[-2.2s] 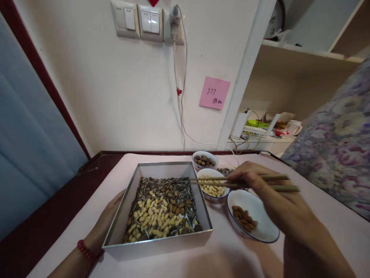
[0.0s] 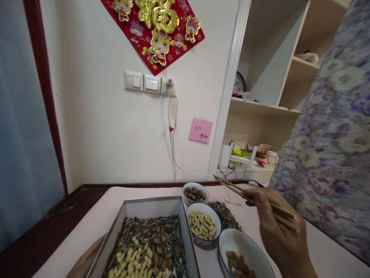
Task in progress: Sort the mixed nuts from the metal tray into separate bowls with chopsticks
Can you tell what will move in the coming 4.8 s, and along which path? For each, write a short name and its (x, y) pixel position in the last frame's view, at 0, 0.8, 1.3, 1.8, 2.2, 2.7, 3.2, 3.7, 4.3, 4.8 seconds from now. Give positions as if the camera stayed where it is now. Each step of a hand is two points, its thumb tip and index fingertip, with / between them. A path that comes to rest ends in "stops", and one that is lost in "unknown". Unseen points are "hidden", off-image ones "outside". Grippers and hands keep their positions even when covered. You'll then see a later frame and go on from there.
pair of wooden chopsticks: (254, 201) (246, 201) (241, 204) (232, 210) (196, 235) (189, 236) (196, 230) (254, 206) (197, 233) (191, 235)
right hand: (255, 194)/(245, 194) (245, 194)/(241, 203) (237, 194)/(235, 203) (232, 202)/(224, 206) (192, 224)/(200, 244) (187, 224)/(194, 242) (197, 217)/(204, 239) (254, 197)/(246, 199) (194, 220)/(199, 240) (190, 219)/(198, 239)

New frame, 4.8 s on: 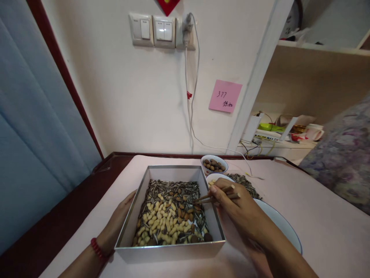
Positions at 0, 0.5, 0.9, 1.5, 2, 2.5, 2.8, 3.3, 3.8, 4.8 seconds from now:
pair of wooden chopsticks: (212, 198) (213, 198) (212, 198) (296, 176) (221, 191) (209, 194) (216, 193) (288, 174) (220, 196) (207, 198)
right hand: (212, 184)/(219, 202) (210, 185)/(218, 202) (210, 186)/(218, 202) (299, 165)/(283, 169) (219, 183)/(223, 200) (206, 185)/(210, 199) (215, 182)/(220, 199) (289, 164)/(276, 167) (216, 186)/(222, 203) (205, 190)/(210, 204)

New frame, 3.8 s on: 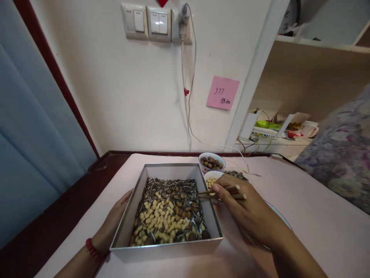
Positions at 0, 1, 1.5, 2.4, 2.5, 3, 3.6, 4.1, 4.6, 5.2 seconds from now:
pair of wooden chopsticks: (218, 194) (205, 196) (237, 183) (210, 188) (203, 193) (214, 189) (205, 195) (211, 194) (274, 167) (210, 189)
right hand: (214, 184)/(220, 201) (202, 188)/(208, 203) (242, 175)/(233, 188) (203, 182)/(203, 193) (195, 188)/(195, 193) (212, 181)/(216, 196) (203, 185)/(209, 201) (208, 182)/(215, 199) (273, 157)/(265, 162) (207, 181)/(210, 196)

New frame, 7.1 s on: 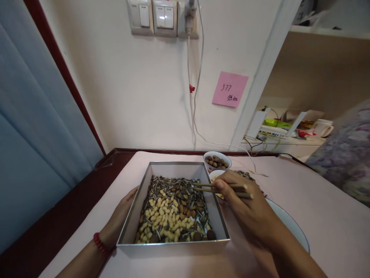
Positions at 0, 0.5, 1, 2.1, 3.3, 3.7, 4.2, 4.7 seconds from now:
pair of wooden chopsticks: (220, 188) (211, 191) (246, 181) (212, 189) (269, 180) (292, 174) (216, 189) (221, 188)
right hand: (217, 181)/(221, 196) (207, 183)/(213, 197) (248, 173)/(239, 184) (209, 180)/(214, 196) (268, 169)/(255, 174) (292, 163)/(274, 165) (212, 183)/(217, 198) (221, 179)/(224, 195)

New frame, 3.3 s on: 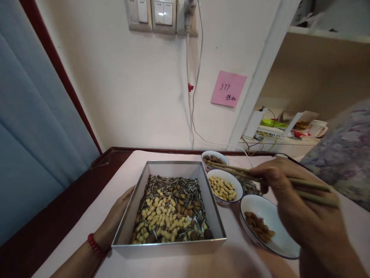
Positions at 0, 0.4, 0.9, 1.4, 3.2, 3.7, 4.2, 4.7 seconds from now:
pair of wooden chopsticks: (266, 180) (289, 174) (213, 189) (219, 188) (274, 176) (262, 174) (277, 178) (232, 197)
right hand: (265, 169)/(252, 174) (289, 162)/(271, 165) (210, 183)/(214, 198) (218, 179)/(221, 195) (273, 169)/(270, 175) (261, 165)/(258, 172) (275, 168)/(269, 174) (230, 188)/(230, 202)

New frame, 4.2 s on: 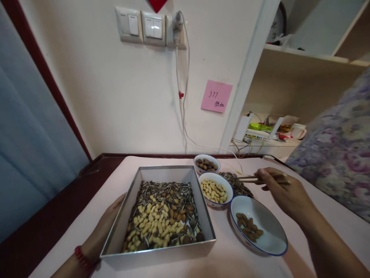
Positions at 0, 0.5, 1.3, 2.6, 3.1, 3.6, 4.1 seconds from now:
pair of wooden chopsticks: (261, 179) (219, 199) (193, 194) (228, 185) (194, 186) stops
right hand: (258, 170)/(255, 176) (217, 190)/(218, 204) (191, 183)/(194, 195) (230, 172)/(221, 181) (191, 176)/(197, 189) stops

